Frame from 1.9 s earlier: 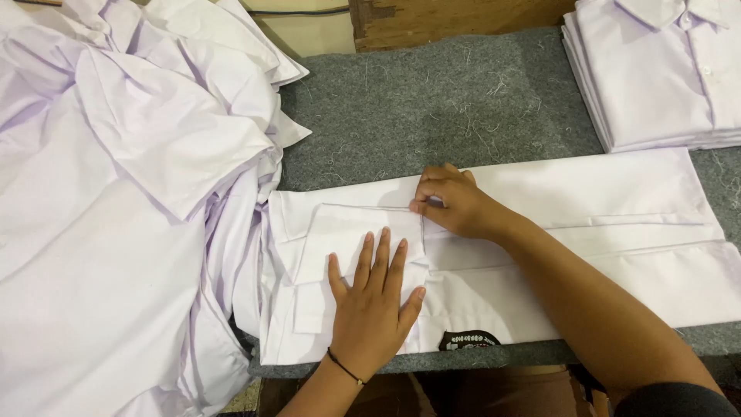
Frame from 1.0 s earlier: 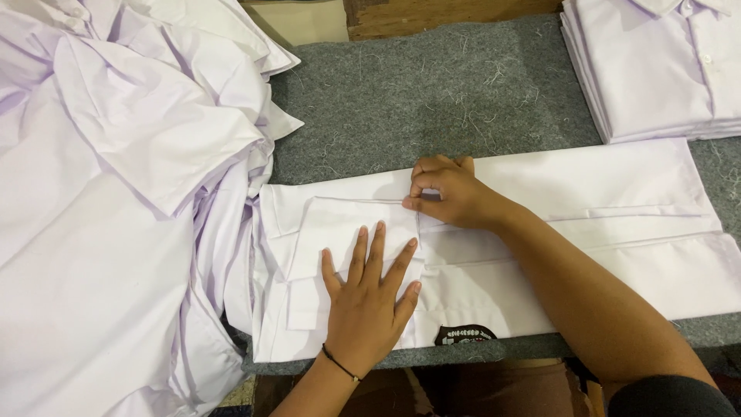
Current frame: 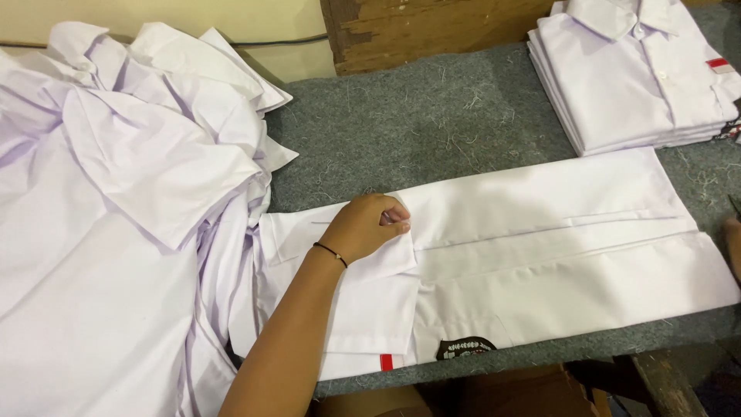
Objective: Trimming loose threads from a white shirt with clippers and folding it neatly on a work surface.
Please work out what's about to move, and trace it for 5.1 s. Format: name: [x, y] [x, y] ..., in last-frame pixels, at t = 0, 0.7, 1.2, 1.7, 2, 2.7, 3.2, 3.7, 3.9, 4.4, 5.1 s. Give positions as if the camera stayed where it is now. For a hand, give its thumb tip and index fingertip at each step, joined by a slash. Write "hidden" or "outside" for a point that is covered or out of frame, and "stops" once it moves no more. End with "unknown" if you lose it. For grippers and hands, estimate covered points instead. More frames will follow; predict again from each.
black and pink thread clippers: [735, 210] [693, 225] [427, 205] [417, 199] [413, 200] [412, 202] [414, 202] [416, 201] [419, 198] [416, 200] [426, 183]
left hand: [403, 229]/[405, 220] [396, 211]/[398, 216] [393, 207]/[397, 211] [394, 204]/[399, 208] [393, 204]/[399, 211] [392, 206]/[398, 214] [392, 207]/[398, 215] [391, 205]/[397, 212] [392, 201]/[397, 209] [392, 202]/[398, 210] [369, 183]/[377, 192]
right hand: [695, 204]/[718, 190] [699, 190]/[673, 209] [439, 200]/[437, 215] [424, 196]/[429, 213] [421, 196]/[425, 210] [419, 199]/[426, 211] [419, 201]/[425, 211] [422, 198]/[427, 209] [424, 195]/[429, 208] [420, 198]/[424, 208] [432, 179]/[432, 195]

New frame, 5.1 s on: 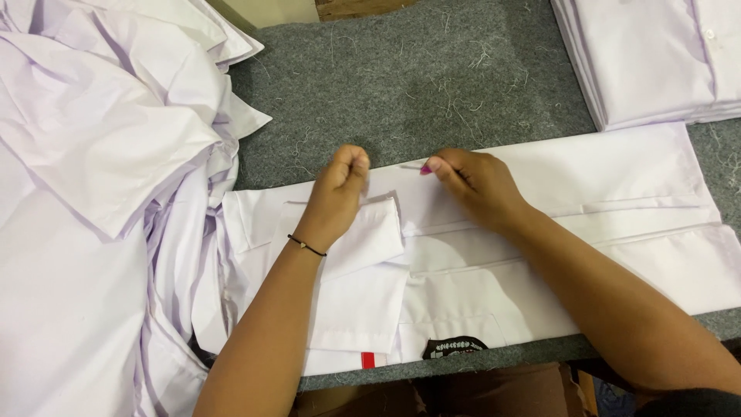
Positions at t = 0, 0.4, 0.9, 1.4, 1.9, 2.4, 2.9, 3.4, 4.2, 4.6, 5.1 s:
black and pink thread clippers: [427, 168] [441, 152] [425, 179] [410, 201] [408, 204] [410, 198] [410, 200] [408, 202] [409, 203] [413, 194] [452, 138]
left hand: [358, 157]/[367, 167] [346, 155]/[330, 117] [393, 227]/[382, 208] [401, 227]/[383, 209] [401, 226]/[384, 210] [401, 227]/[385, 210] [401, 227]/[385, 210] [400, 228]/[385, 210] [400, 228]/[385, 210] [401, 228]/[387, 210] [400, 200]/[406, 201]
right hand: [433, 154]/[431, 173] [450, 142]/[450, 169] [428, 171]/[428, 175] [411, 201]/[413, 189] [411, 200]/[415, 192] [414, 194]/[417, 191] [414, 198]/[416, 192] [412, 200]/[417, 193] [413, 199]/[419, 193] [418, 191]/[422, 185] [451, 153]/[457, 128]

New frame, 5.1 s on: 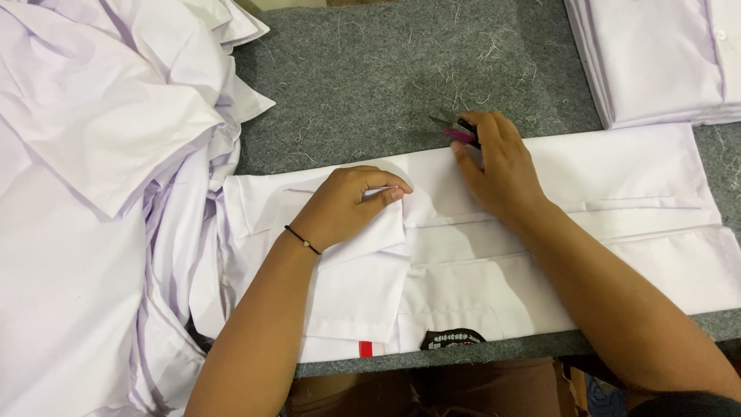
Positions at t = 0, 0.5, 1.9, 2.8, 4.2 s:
white shirt with black badge: [468, 244] [478, 245] [473, 263] stops
black and pink thread clippers: [460, 130] [463, 122] [477, 119] stops
left hand: [405, 190]/[410, 191] [406, 182]/[416, 164] [331, 267]/[310, 225] [325, 265]/[307, 223] [334, 265]/[315, 224]
right hand: [458, 145]/[465, 120] [479, 140]/[472, 110] [486, 218]/[494, 183] [338, 124]/[309, 136] [398, 242]/[403, 192]

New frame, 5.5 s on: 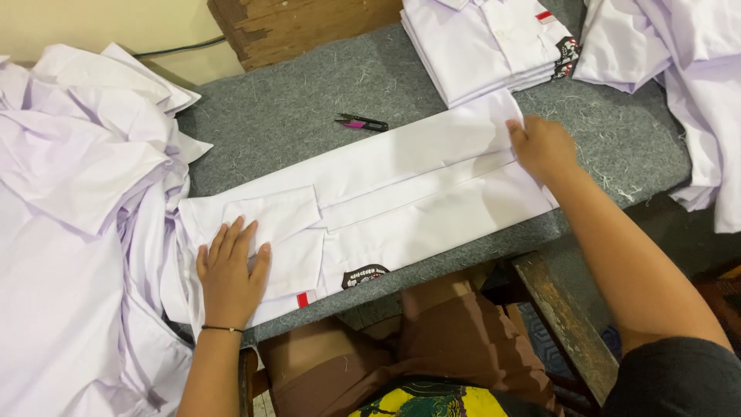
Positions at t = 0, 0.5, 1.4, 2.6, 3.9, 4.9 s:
white shirt with black badge: [368, 211] [399, 205] [398, 202] [396, 206] [380, 205] [357, 210]
left hand: [266, 246]/[256, 227] [295, 248]/[278, 224] [281, 204]/[241, 193] [508, 158]/[514, 144] [427, 108]/[447, 110] [452, 138]/[466, 118]
right hand: [511, 124]/[525, 136] [547, 117]/[563, 122] [435, 175]/[433, 141] [590, 174]/[602, 177] [488, 209]/[488, 216] [480, 180]/[474, 173]

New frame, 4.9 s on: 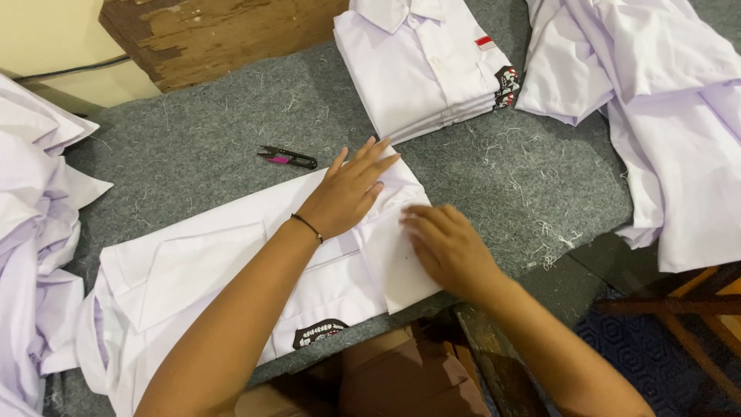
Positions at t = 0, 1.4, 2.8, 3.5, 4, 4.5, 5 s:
left hand: [381, 187]/[396, 163] [357, 231]/[352, 229] [402, 142]/[389, 151] [405, 155]/[407, 146] [360, 237]/[368, 214] [355, 241]/[374, 237] [348, 218]/[337, 183]
right hand: [409, 238]/[402, 229] [401, 215]/[395, 199] [376, 302]/[369, 251] [377, 300]/[369, 249] [382, 292]/[375, 252] [400, 234]/[395, 222] [396, 235]/[396, 226]

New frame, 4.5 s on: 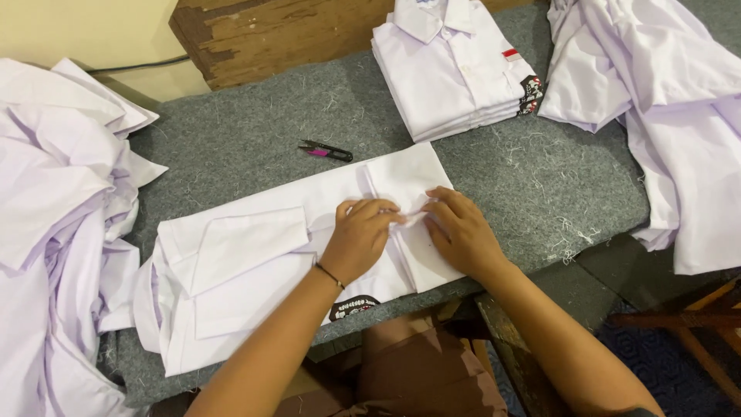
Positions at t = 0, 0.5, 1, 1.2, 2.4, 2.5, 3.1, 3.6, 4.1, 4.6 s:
left hand: [386, 226]/[404, 223] [381, 205]/[370, 174] [428, 218]/[433, 183] [371, 160]/[356, 124] [371, 174]/[367, 144] [406, 221]/[414, 188] [390, 244]/[405, 215] [388, 243]/[400, 214] [432, 250]/[418, 207] [449, 304]/[453, 271]
right hand: [427, 222]/[424, 211] [424, 224]/[424, 215] [425, 225]/[426, 216] [424, 223]/[426, 215] [444, 211]/[435, 193] [451, 209]/[442, 191] [436, 322]/[408, 298] [434, 364]/[402, 335] [432, 221]/[413, 200] [434, 222]/[411, 200]

